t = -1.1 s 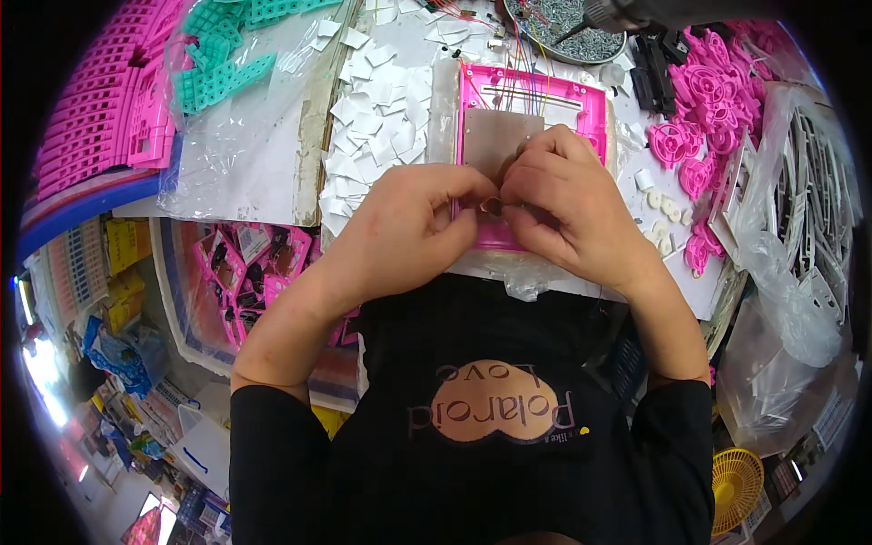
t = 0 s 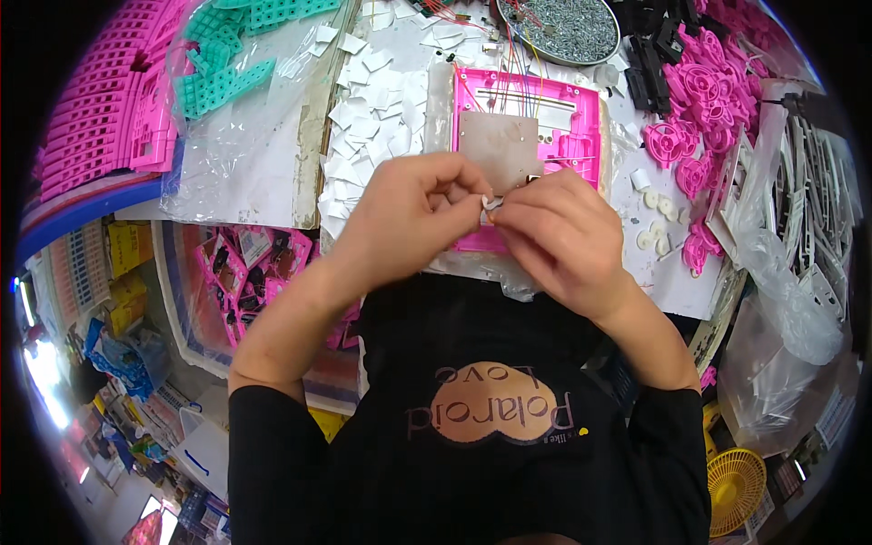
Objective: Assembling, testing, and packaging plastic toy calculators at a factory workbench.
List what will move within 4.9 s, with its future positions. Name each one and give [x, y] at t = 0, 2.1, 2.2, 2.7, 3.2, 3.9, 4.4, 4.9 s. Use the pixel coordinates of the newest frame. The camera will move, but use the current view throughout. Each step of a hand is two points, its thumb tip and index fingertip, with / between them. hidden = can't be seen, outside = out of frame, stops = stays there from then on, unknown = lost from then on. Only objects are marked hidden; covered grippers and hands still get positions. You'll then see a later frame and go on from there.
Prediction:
small copper-colored board with red wire: [490, 206] [478, 209] [471, 209] [476, 209] [480, 210] hidden hidden [478, 212]
left hand: [478, 207]/[485, 203] [441, 214]/[439, 219] [441, 187]/[447, 204] [497, 212]/[495, 210] [460, 257]/[478, 220] [451, 263]/[478, 216] [442, 249]/[471, 220] [505, 298]/[548, 256]
right hand: [506, 229]/[504, 212] [514, 249]/[499, 202] [512, 254]/[497, 208] [547, 232]/[541, 192] [580, 186]/[575, 166] [566, 258]/[571, 247] [552, 265]/[560, 250] [559, 260]/[563, 245]

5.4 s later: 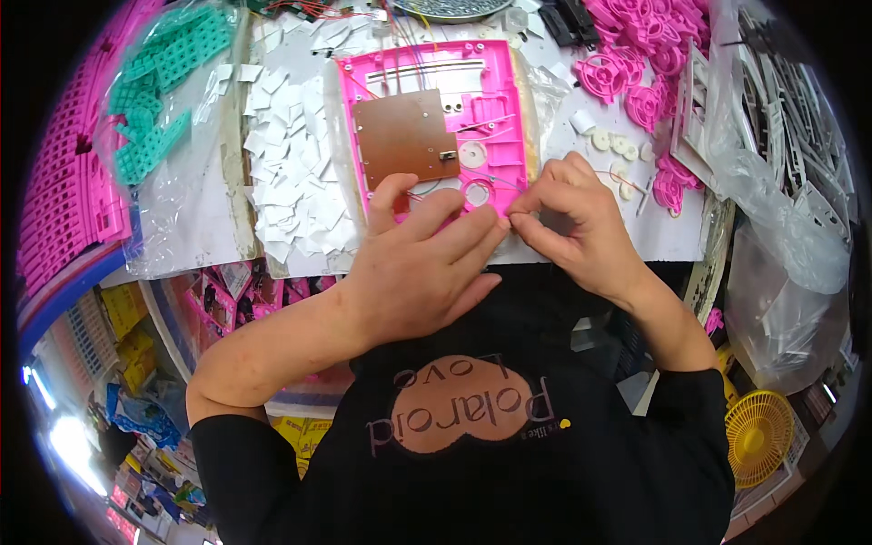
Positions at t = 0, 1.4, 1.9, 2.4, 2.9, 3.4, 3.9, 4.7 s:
left hand: [477, 280]/[501, 224] [425, 75]/[422, 65] [423, 82]/[422, 75] [445, 104]/[448, 95] [445, 92]/[432, 88] [453, 85]/[443, 84] [437, 83]/[439, 79] [339, 39]/[317, 51]
right hand: [521, 221]/[523, 216] [451, 40]/[440, 29] [474, 143]/[477, 136] [479, 148]/[487, 138] [479, 117]/[486, 103] [483, 132]/[474, 113] [481, 138]/[468, 115] [479, 147]/[456, 104]

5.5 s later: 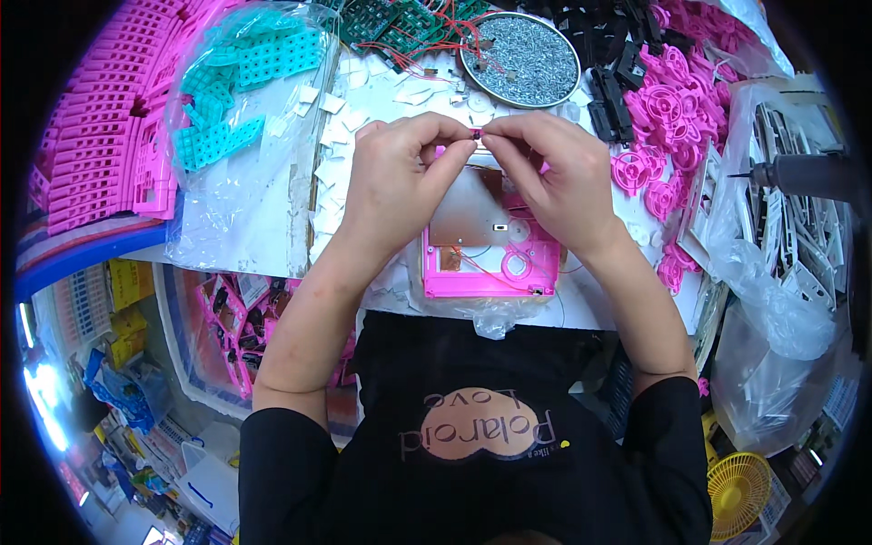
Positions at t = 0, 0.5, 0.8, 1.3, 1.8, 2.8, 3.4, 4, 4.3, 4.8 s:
small black switch on wires: [477, 134] [484, 162] [476, 161] [477, 156] [461, 149] [468, 155] [465, 154] [479, 165] hidden hidden
black plastic slot mechanism: [610, 106] [610, 106] [610, 106] [607, 102] [613, 114] [481, 204] [485, 199] [485, 185] [481, 201] [481, 194]
left hand: [468, 150]/[463, 142] [471, 166]/[474, 161] [463, 168]/[463, 164] [465, 165]/[463, 162] [451, 161]/[451, 157] [450, 166]/[452, 155] [450, 166]/[450, 159] [458, 180]/[461, 166] [456, 184]/[458, 172] [448, 181]/[449, 170]
right hand: [488, 146]/[490, 132] [510, 196]/[488, 141] [594, 129]/[588, 94] [604, 128]/[621, 85] [614, 135]/[626, 90] [486, 227]/[491, 150] [528, 207]/[512, 160] [521, 195]/[520, 146] [514, 197]/[513, 158] [503, 201]/[494, 170]

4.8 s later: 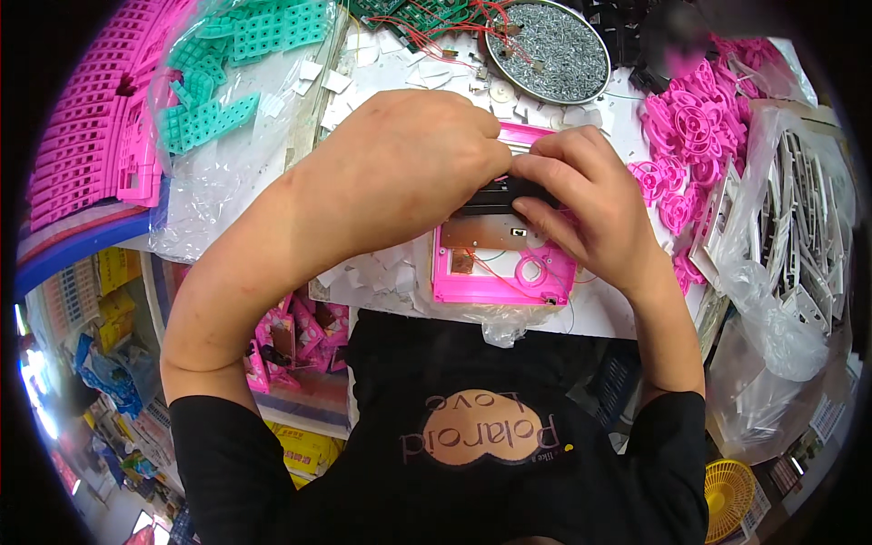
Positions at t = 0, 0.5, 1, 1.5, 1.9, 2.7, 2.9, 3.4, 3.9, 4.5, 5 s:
small black switch on wires: hidden hidden [507, 175] [507, 169] [525, 171] hidden hidden hidden hidden hidden hidden
black plastic slot mechanism: [501, 195] [499, 192] [490, 210] [498, 202] [516, 198] [518, 192] [557, 188] [542, 190] [517, 197] [521, 196] [530, 192]
electric screwdriver: [677, 34] [677, 34] [677, 34] [677, 34] [677, 34] [775, 142] [781, 253] [775, 276] [744, 223] [729, 220] hidden
left hand: [466, 178]/[469, 167] [460, 212]/[475, 183] [483, 182]/[466, 176] [492, 171]/[476, 162] [504, 162]/[489, 152] [590, 95]/[567, 87] [537, 206]/[543, 202] [523, 230]/[519, 194] [497, 229]/[491, 176] [495, 226]/[495, 181] [500, 228]/[489, 170]
right hand: [524, 204]/[519, 171] [528, 217]/[515, 184] [536, 227]/[518, 185] [538, 222]/[525, 162] [548, 228]/[544, 162] [782, 133]/[768, 60] [818, 292]/[834, 212] [770, 333]/[797, 234] [672, 242]/[667, 128] [524, 195]/[570, 149] [541, 230]/[537, 133]

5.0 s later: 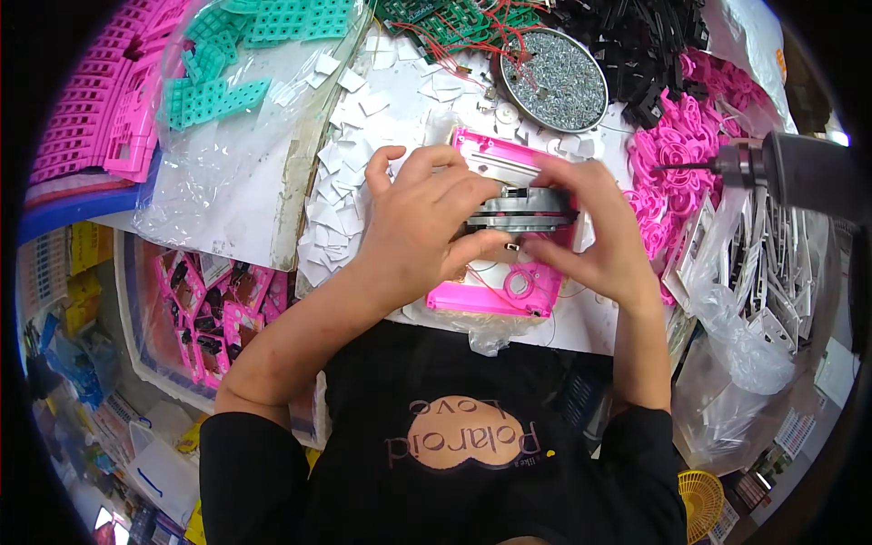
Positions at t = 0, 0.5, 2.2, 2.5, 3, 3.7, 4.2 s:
black plastic slot mechanism: [520, 210] [511, 165] [505, 168] [505, 168] [514, 179] [529, 179] [529, 181]
electric screwdriver: [804, 170] hidden [780, 149] [796, 165] [784, 214] [746, 165] [720, 141]
left hand: [494, 241]/[491, 185] [491, 223]/[482, 152] [563, 104]/[556, 92] [581, 84]/[554, 73] [553, 190]/[551, 181] [532, 196]/[532, 165] [531, 197]/[531, 172]
right hand: [532, 245]/[542, 156] [535, 159]/[552, 171] [762, 131]/[738, 55] [745, 149]/[756, 40] [763, 207]/[754, 59] [653, 125]/[670, 75] [609, 114]/[620, 86]

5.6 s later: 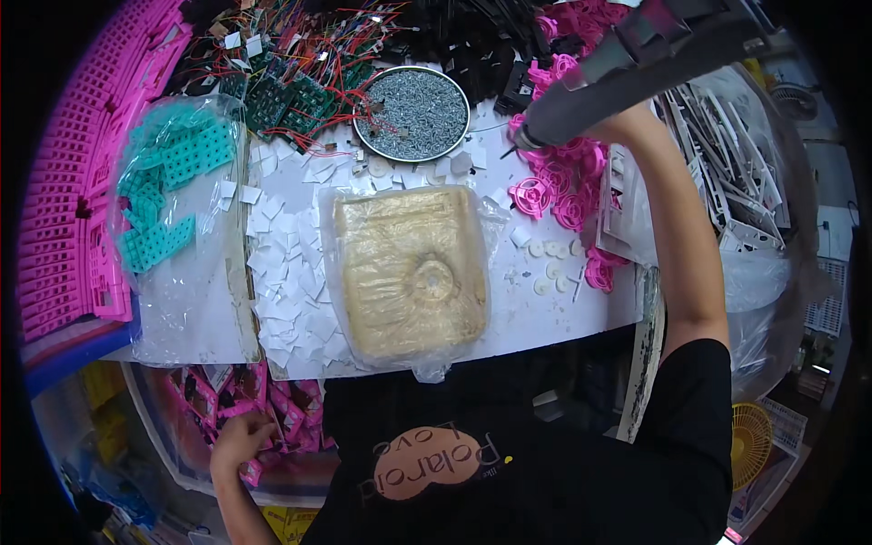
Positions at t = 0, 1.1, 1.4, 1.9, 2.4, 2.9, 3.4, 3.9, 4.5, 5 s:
pink plastic ring knob: hidden [438, 281] [438, 271] [446, 269] [422, 282] [441, 281] [465, 280] [465, 280] hidden hidden
empty pink panel with keypad holes: hidden hidden hidden [100, 258] [63, 260] [408, 293] [344, 268] [355, 257] [395, 294] [383, 240]
white printed faceplate: hidden hidden hidden hidden hidden [639, 202] [615, 186] [690, 124] [455, 375] [354, 293]
left hand: [270, 433]/[263, 423] [417, 305]/[419, 275] [429, 350]/[432, 300] [117, 271]/[106, 272] [103, 284]/[82, 303] [360, 332]/[327, 254] [318, 312]/[293, 258] [316, 309]/[300, 251] [300, 301]/[390, 244] [320, 307]/[259, 229]
right hand: [565, 108]/[544, 84] [451, 276]/[460, 268] [449, 263]/[458, 257] [460, 258]/[467, 252] [435, 302]/[424, 237] [483, 325]/[451, 279] [582, 222]/[615, 189] [742, 166]/[733, 154] [470, 314]/[439, 266] [414, 292]/[400, 207]

